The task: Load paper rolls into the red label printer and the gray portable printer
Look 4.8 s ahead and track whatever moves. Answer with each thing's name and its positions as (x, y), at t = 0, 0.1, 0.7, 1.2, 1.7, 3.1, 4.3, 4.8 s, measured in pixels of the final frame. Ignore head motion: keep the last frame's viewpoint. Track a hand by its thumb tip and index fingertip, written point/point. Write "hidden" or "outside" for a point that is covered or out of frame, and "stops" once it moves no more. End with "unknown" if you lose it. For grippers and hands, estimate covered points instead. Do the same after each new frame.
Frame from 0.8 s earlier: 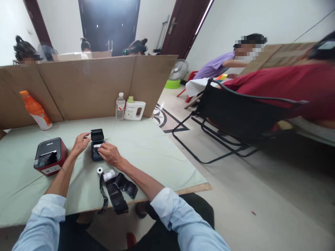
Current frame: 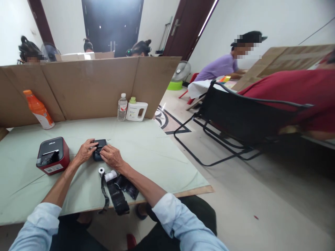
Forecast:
gray portable printer: (99, 149) (100, 149) (100, 149) (101, 150) (100, 149) (123, 145) stops
red label printer: (53, 155) (53, 155) (53, 155) (53, 155) (53, 155) (54, 155) (54, 157) (95, 147)
left hand: (95, 147)/(98, 144) (94, 149)/(98, 145) (99, 160)/(97, 145) (100, 160)/(97, 146) (97, 160)/(97, 143) (64, 168)/(65, 162) (56, 170)/(49, 159) (95, 160)/(88, 145)
right hand: (101, 154)/(100, 156) (100, 154)/(100, 156) (104, 160)/(103, 144) (105, 160)/(104, 145) (104, 159)/(104, 143) (130, 157)/(131, 148) unknown

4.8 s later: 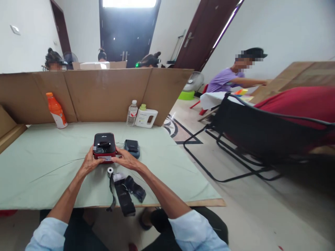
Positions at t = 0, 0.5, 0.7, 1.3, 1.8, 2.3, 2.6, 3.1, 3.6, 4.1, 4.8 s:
red label printer: (105, 147) (108, 148) (108, 147) (108, 147) (107, 147) (108, 147) (108, 147) (108, 149) (109, 149) (111, 145) (111, 145)
paper roll with black tail: hidden hidden hidden hidden hidden hidden hidden (107, 146) (107, 146) (107, 144) (122, 147)
left hand: (105, 158)/(99, 144) (105, 159)/(101, 144) (104, 159)/(100, 144) (100, 158)/(99, 148) (100, 157)/(99, 148) (100, 157)/(99, 149) (100, 156)/(99, 149) (100, 156)/(100, 149) (99, 154)/(100, 146) (105, 146)/(106, 143) (124, 151)/(127, 148)
right hand: (110, 158)/(107, 149) (115, 158)/(113, 144) (115, 156)/(113, 142) stops

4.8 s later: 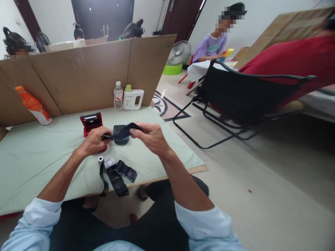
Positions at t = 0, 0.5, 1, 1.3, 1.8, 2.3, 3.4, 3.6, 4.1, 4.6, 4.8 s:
paper roll with black tail: (100, 160) (101, 160) (102, 159) (100, 160) (97, 160) (91, 137) (94, 137) stops
paper roll with black tail: (106, 137) (128, 159) (125, 159) stops
left hand: (109, 140)/(112, 137) (125, 161)/(131, 164) (101, 155)/(106, 153) (98, 162)/(106, 158) (94, 161)/(101, 160) (85, 138)/(89, 133) (90, 135)/(93, 135) (89, 135)/(93, 137) (90, 136)/(93, 135) (91, 135)/(96, 132) (92, 135)/(94, 138)
right hand: (129, 129)/(129, 134) (149, 156)/(148, 157) (148, 152)/(146, 147) (130, 154)/(127, 152) (111, 158)/(108, 152) (96, 150)/(96, 138) (95, 146)/(93, 143) (95, 145)/(92, 143) (94, 147)/(92, 145) (93, 148)/(91, 146) (94, 150)/(93, 147)

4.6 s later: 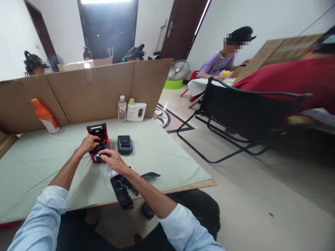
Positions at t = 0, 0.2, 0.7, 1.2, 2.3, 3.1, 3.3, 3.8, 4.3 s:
red label printer: (99, 149) (99, 149) (99, 147) (100, 146) (100, 146) (65, 152) (61, 155) stops
left hand: (97, 143)/(101, 141) (98, 144)/(100, 147) (91, 132)/(88, 123) (93, 156)/(93, 142) (96, 157)/(93, 143) (64, 163)/(57, 149) (59, 166)/(51, 153) (94, 187)/(92, 173) (94, 192)/(91, 177)
right hand: (99, 157)/(97, 155) (100, 158)/(98, 155) (100, 161)/(99, 159) (106, 159)/(104, 160) (107, 156)/(106, 139) (71, 161)/(73, 144) (66, 166)/(66, 150) (147, 160)/(146, 150) (150, 171)/(150, 161)

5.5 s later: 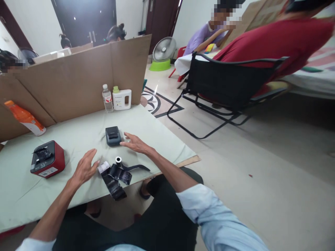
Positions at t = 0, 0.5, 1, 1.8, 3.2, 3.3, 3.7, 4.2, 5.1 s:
gray portable printer: (113, 136) (109, 137) (92, 148) stops
left hand: (98, 161)/(98, 151) (108, 148)/(107, 140) (90, 160)/(88, 150) (87, 155)/(86, 147) (86, 155)/(87, 147) (85, 155)/(87, 147) (85, 153)/(88, 150) (86, 150)/(87, 150) (87, 149)/(85, 150)
right hand: (120, 144)/(122, 133) (111, 144)/(112, 140) (96, 155)/(96, 151) (99, 155)/(96, 149) (104, 150)/(103, 144) (99, 152)/(98, 142) (99, 154)/(96, 143) stops

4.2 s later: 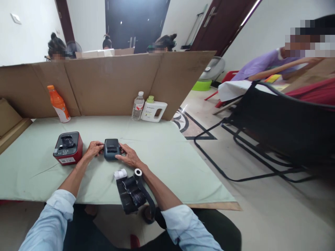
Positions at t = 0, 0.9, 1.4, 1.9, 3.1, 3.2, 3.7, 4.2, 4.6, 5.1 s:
small paper roll with gray tail: hidden hidden hidden hidden (113, 142) (113, 142) (111, 140) (114, 138) (144, 159) (151, 168)
left hand: (105, 146)/(105, 147) (105, 145)/(104, 146) (105, 145)/(104, 145) (106, 145)/(105, 142) (108, 145)/(111, 142) (109, 145)/(111, 143) (110, 144)/(112, 143) (113, 140)/(115, 138) (141, 159)/(148, 162) (142, 163)/(151, 161)
right hand: (116, 156)/(116, 143) (115, 156)/(116, 142) (115, 156)/(117, 141) (114, 156)/(116, 142) (116, 153)/(116, 142) (116, 152)/(116, 142) (114, 142)/(111, 138) (118, 131)/(118, 134) (158, 165)/(158, 167) (163, 187)/(161, 189)

